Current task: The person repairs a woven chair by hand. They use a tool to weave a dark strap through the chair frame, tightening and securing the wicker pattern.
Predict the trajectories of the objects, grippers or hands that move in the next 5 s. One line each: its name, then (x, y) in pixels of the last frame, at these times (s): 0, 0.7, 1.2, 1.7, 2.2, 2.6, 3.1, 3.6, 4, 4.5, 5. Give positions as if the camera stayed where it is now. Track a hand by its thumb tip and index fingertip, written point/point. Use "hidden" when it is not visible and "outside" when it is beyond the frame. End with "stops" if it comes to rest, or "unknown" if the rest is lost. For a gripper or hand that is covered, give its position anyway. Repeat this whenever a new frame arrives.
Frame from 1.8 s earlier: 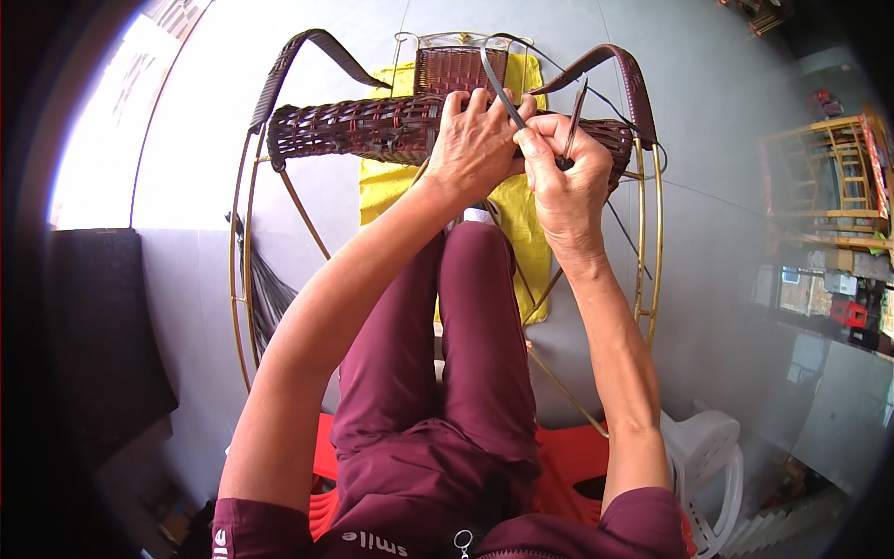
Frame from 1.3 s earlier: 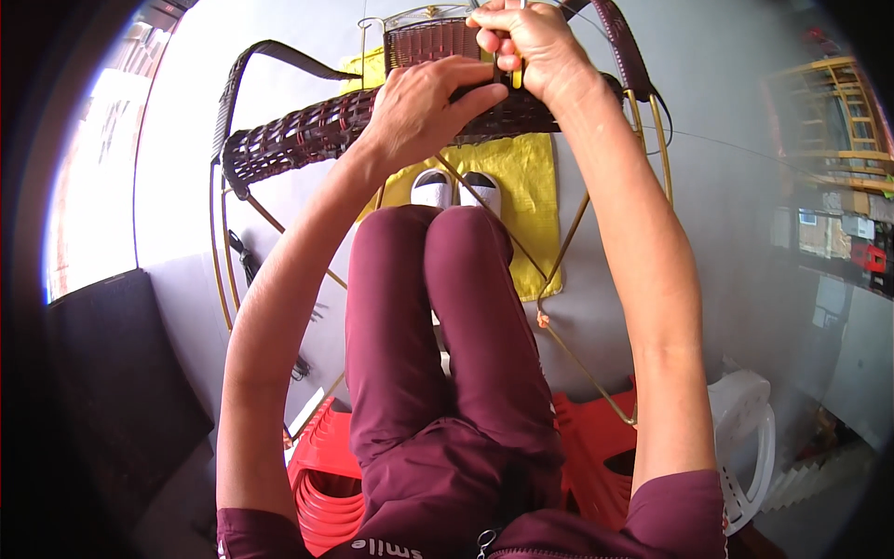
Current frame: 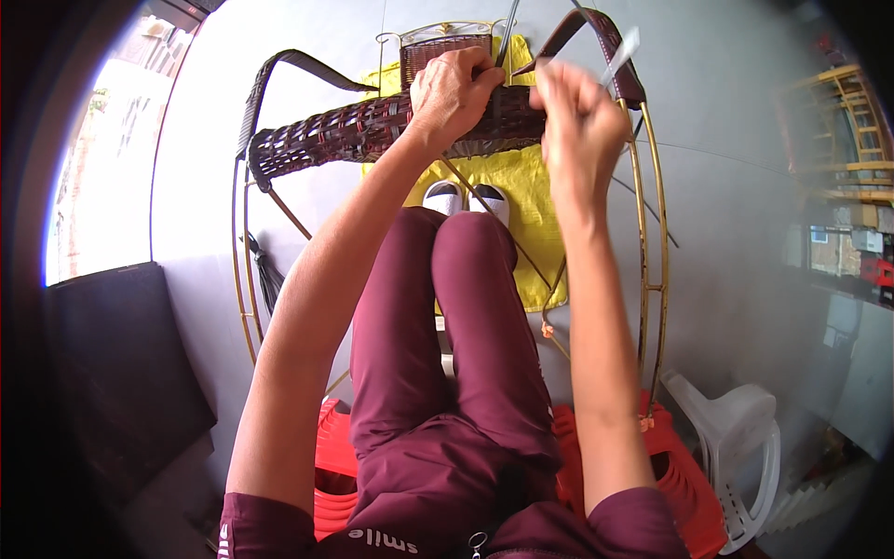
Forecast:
dark weaving strap: (508, 28) (512, 23) (505, 8) outside outside outside outside (551, 40) (556, 42) (506, 94) (506, 94)
yellow-handled metal weaving tool: (615, 63) (531, 133) (536, 132) (552, 168) (540, 168) (546, 204) (479, 255) (489, 231) (497, 247) (505, 262) (646, 279)
left hand: (503, 77)/(488, 82) (507, 73)/(492, 76) (502, 72)/(486, 78) (498, 77)/(482, 81) (494, 72)/(479, 82) (507, 24)/(518, 46) (500, 28)/(506, 34) (507, 70)/(505, 75) (509, 62)/(512, 73) (470, 21)/(458, 42) (199, 193)/(202, 174)
right hand: (538, 79)/(536, 80) (492, 144)/(491, 152) (500, 146)/(498, 150) (510, 168)/(510, 167) (508, 169)/(505, 167) (513, 202)/(510, 197) (487, 260)/(485, 247) (492, 233)/(486, 212) (495, 243)/(491, 226) (498, 257)/(498, 246) (616, 279)/(607, 267)

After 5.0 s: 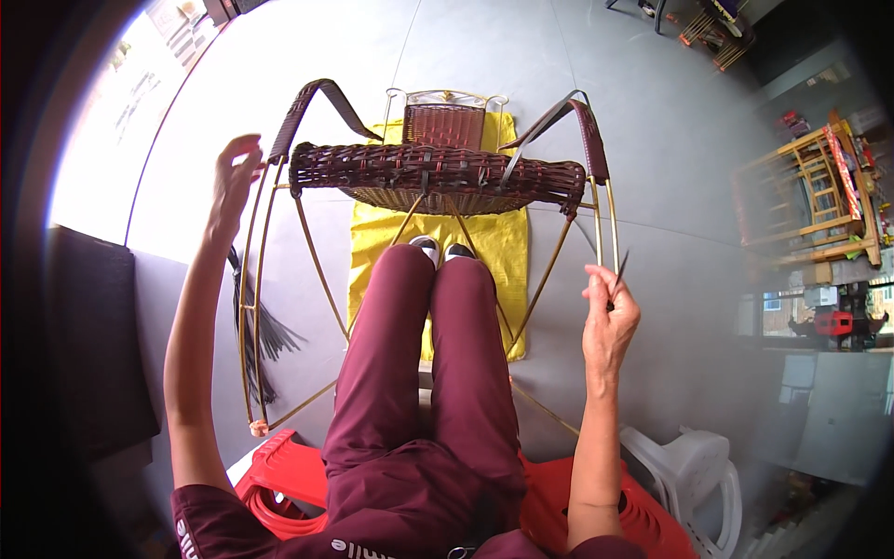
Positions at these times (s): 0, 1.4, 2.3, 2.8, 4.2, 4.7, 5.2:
dark weaving strap: (517, 154) (509, 342) (450, 6) (480, 55) (464, 214) (465, 63) outside
yellow-handled metal weaving tool: (617, 277) (516, 388) (656, 365) (639, 271) hidden hidden (616, 329)
left hand: (259, 146)/(257, 135) (496, 371)/(508, 377) outside outside (479, 145)/(479, 143) outside unknown
right hand: (597, 276)/(589, 270) (475, 396)/(469, 409) (626, 351)/(624, 339) (633, 265)/(639, 254) (607, 243)/(615, 233) (612, 261)/(620, 255) (613, 323)/(621, 313)

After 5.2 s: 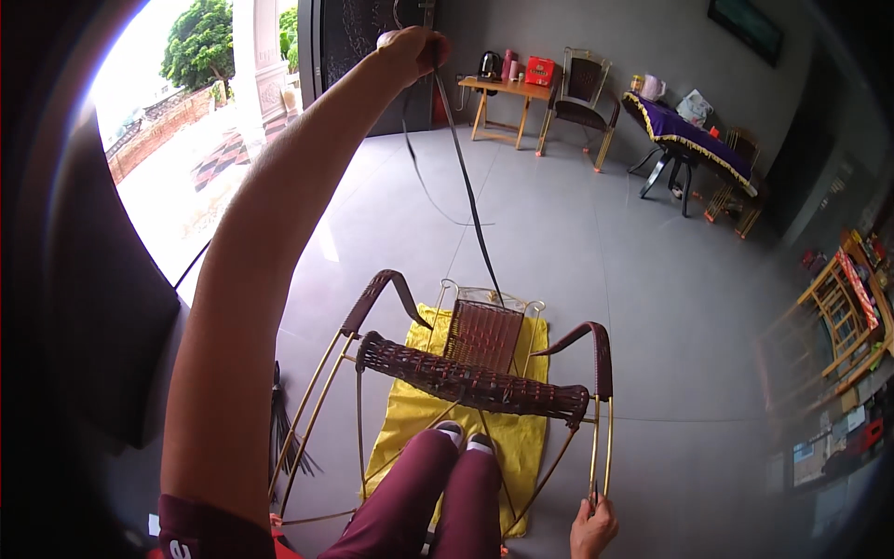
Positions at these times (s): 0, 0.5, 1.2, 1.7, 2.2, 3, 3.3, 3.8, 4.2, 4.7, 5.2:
dark weaving strap: (458, 154) (499, 197) (583, 299) (478, 322) (508, 307) (502, 481) (503, 488) (513, 496) (470, 459) stops
yellow-handled metal weaving tool: (592, 503) (689, 471) hidden hidden hidden hidden hidden hidden hidden hidden hidden
right hand: (590, 499)/(599, 492) (671, 484)/(692, 475) unknown

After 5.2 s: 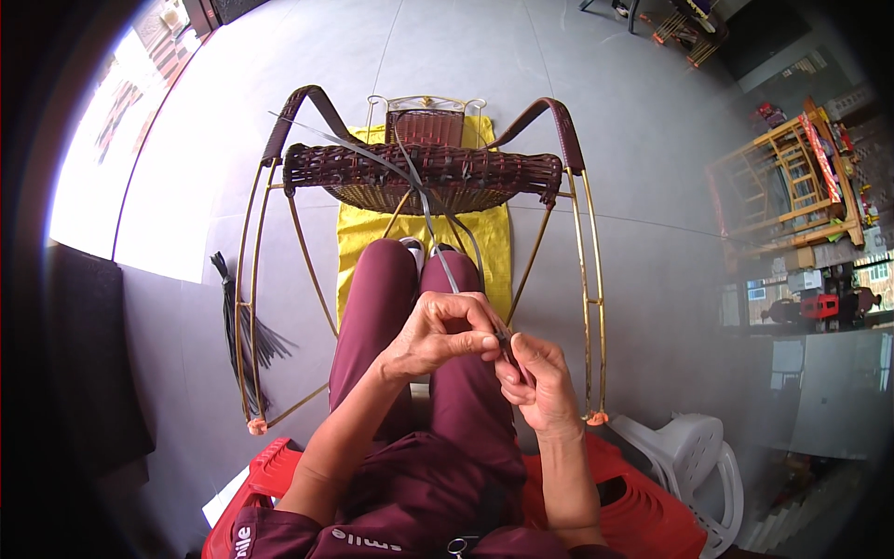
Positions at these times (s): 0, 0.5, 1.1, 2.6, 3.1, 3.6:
dark weaving strap: (447, 273) (444, 270) (445, 312) hidden hidden hidden
left hand: (496, 342)/(490, 345) (490, 338)/(485, 342) (463, 421)/(454, 419) (420, 381)/(420, 384) (490, 315)/(496, 318) (460, 329)/(463, 324)
right hand: (521, 335)/(494, 358) (515, 337)/(493, 356) (470, 387)/(461, 369) (303, 436)/(286, 401) (756, 491)/(763, 485) (698, 535)/(701, 541)

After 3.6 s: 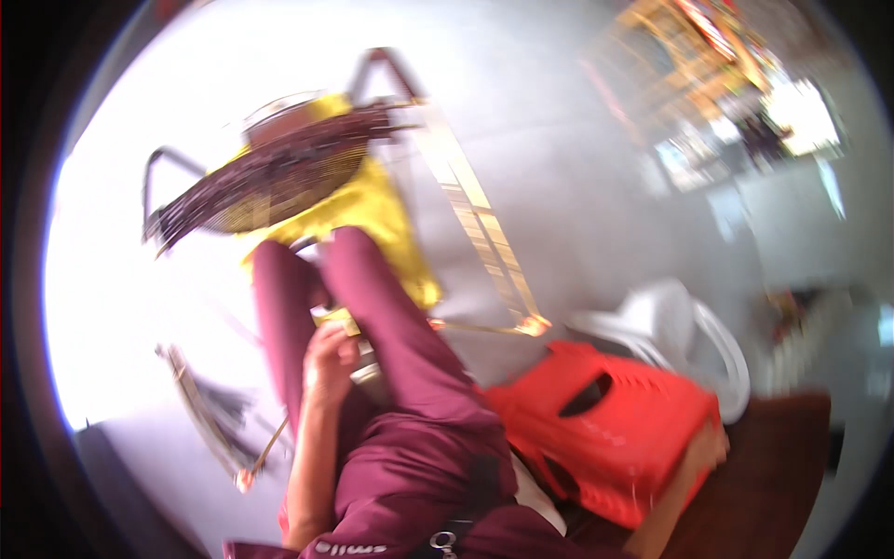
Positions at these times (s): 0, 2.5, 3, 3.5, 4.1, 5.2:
dark weaving strap: hidden hidden hidden hidden (313, 234) (350, 273)
yellow-handled metal weaving tool: hidden (294, 161) (324, 162) (308, 206) (371, 312) (328, 189)
right hand: (706, 419)/(714, 422) (294, 184)/(283, 171) (305, 200)/(304, 183) (283, 240)/(291, 239) (344, 330)/(350, 329) (344, 202)/(335, 186)

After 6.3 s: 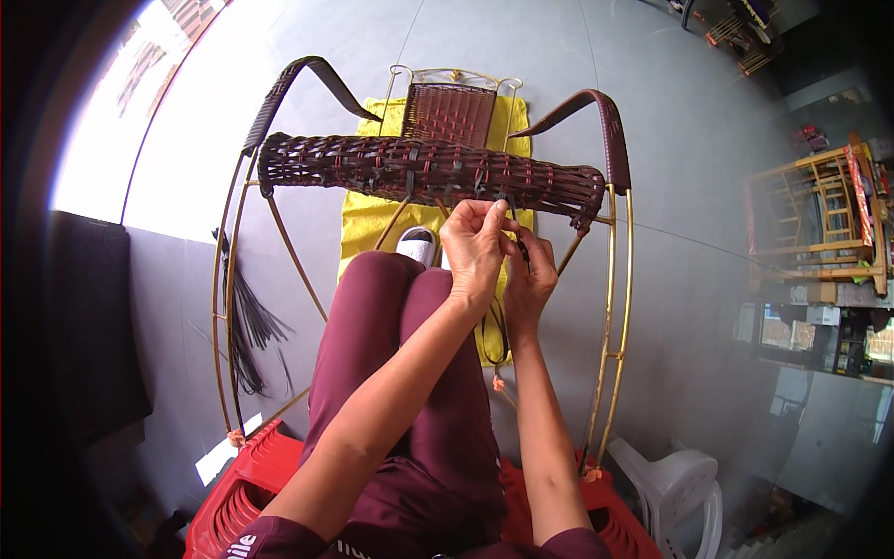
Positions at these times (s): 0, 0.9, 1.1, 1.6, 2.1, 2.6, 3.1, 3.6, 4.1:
dark weaving strap: (496, 335) (489, 338) (489, 339) (489, 343) (486, 337) (492, 336) (499, 333) (496, 342) (481, 349)

